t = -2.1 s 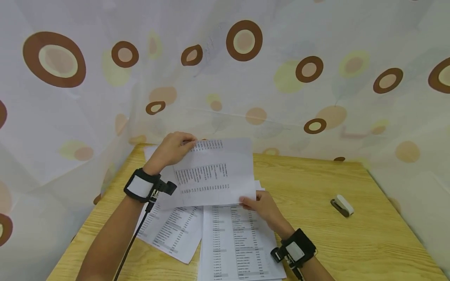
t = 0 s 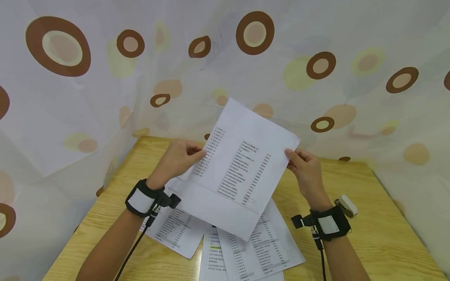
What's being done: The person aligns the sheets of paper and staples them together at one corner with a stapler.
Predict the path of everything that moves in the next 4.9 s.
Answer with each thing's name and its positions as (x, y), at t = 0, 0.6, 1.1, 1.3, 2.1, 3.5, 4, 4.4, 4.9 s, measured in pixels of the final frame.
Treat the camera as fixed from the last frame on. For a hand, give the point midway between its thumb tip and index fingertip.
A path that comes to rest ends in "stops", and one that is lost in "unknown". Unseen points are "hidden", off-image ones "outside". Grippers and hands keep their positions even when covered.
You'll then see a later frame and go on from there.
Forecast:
printed sheet with a short table: (236, 168) (246, 200) (244, 213) (243, 213) (242, 210) (243, 228) stops
printed sheet with shaded table rows: (176, 229) (176, 229) (176, 229) (176, 229) (176, 229) (182, 204) (180, 197) (180, 186) (179, 175)
left hand: (212, 153) (219, 191) (223, 203) (223, 203) (216, 199) (176, 180) (176, 170) (170, 157) (170, 147)
right hand: (288, 150) (283, 163) (274, 176) (272, 178) (276, 180) (285, 176) (280, 176) (272, 178) (264, 179)

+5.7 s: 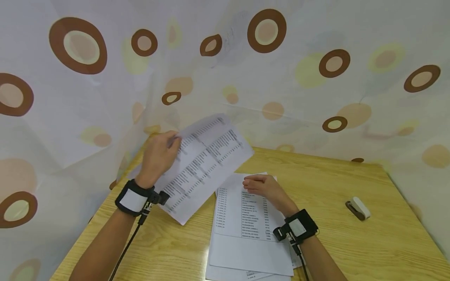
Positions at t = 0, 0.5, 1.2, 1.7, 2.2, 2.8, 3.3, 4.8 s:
printed sheet with shaded table rows: (197, 166) (207, 172) (219, 179) (228, 186) (235, 192) (242, 200) (248, 207) (252, 218)
left hand: (187, 137) (200, 143) (208, 150) (212, 158) (219, 169) (226, 179) (230, 189) (229, 201)
right hand: (250, 179) (247, 177) (256, 175) (263, 176) (271, 176) (275, 181) (279, 185) (283, 190)

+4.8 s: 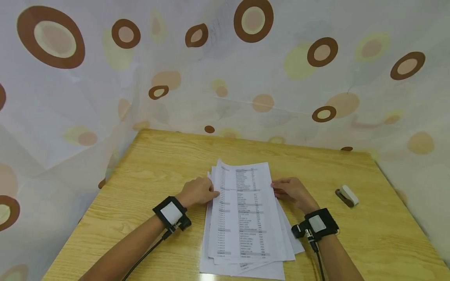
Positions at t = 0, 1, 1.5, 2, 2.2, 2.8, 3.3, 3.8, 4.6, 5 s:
stack of printed papers: (245, 222) (245, 218) (243, 215) (242, 214) (239, 213) (239, 214) (238, 214) (238, 215) (238, 213) (238, 207)
left hand: (221, 195) (222, 178) (222, 176) (220, 181) (222, 183) (217, 193) (217, 184) (221, 175) (220, 172) (225, 171)
right hand: (275, 182) (273, 185) (268, 187) (269, 201) (264, 203) (270, 212) (270, 208) (264, 188) (266, 188) (270, 184)

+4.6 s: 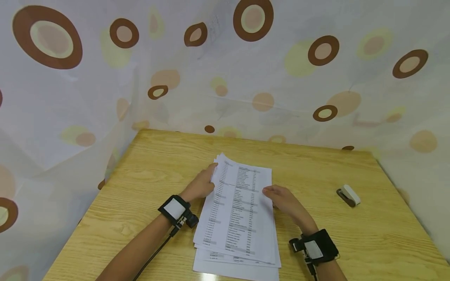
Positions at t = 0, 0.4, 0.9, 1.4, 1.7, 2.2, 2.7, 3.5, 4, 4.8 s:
stack of printed papers: (238, 214) (238, 208) (242, 194) (247, 186) (249, 177) (258, 163) (261, 164) (258, 167) stops
left hand: (220, 172) (225, 171) (227, 160) (221, 158) (220, 151) (228, 159) (231, 161) (229, 159) stops
right hand: (267, 188) (270, 184) (281, 174) (279, 173) (282, 171) (290, 166) (293, 167) (287, 174) stops

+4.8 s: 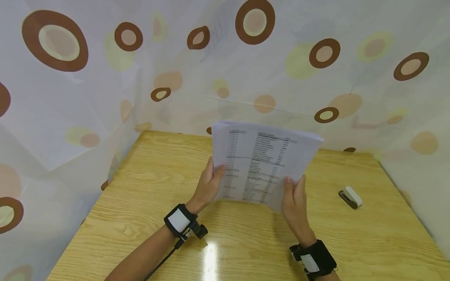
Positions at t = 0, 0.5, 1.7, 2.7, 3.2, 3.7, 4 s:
stack of printed papers: (259, 165) (260, 166) (259, 165) (257, 171) (252, 189) stops
left hand: (230, 159) (232, 161) (231, 163) (232, 164) (230, 178) stops
right hand: (290, 173) (291, 175) (287, 176) (288, 176) (284, 184) (283, 187) (282, 188)

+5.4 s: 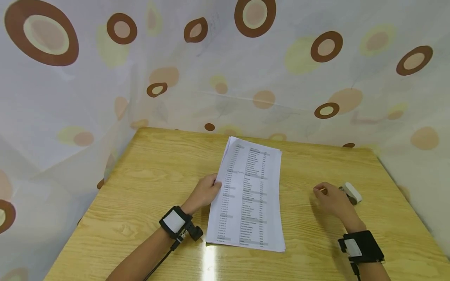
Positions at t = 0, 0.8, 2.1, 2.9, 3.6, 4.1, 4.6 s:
small white stapler: (352, 193) (347, 188) (326, 184) (313, 176) (302, 173) (297, 172) (293, 169)
right hand: (316, 188) (347, 186) (328, 183) (315, 177) (304, 174) (299, 172) (295, 170)

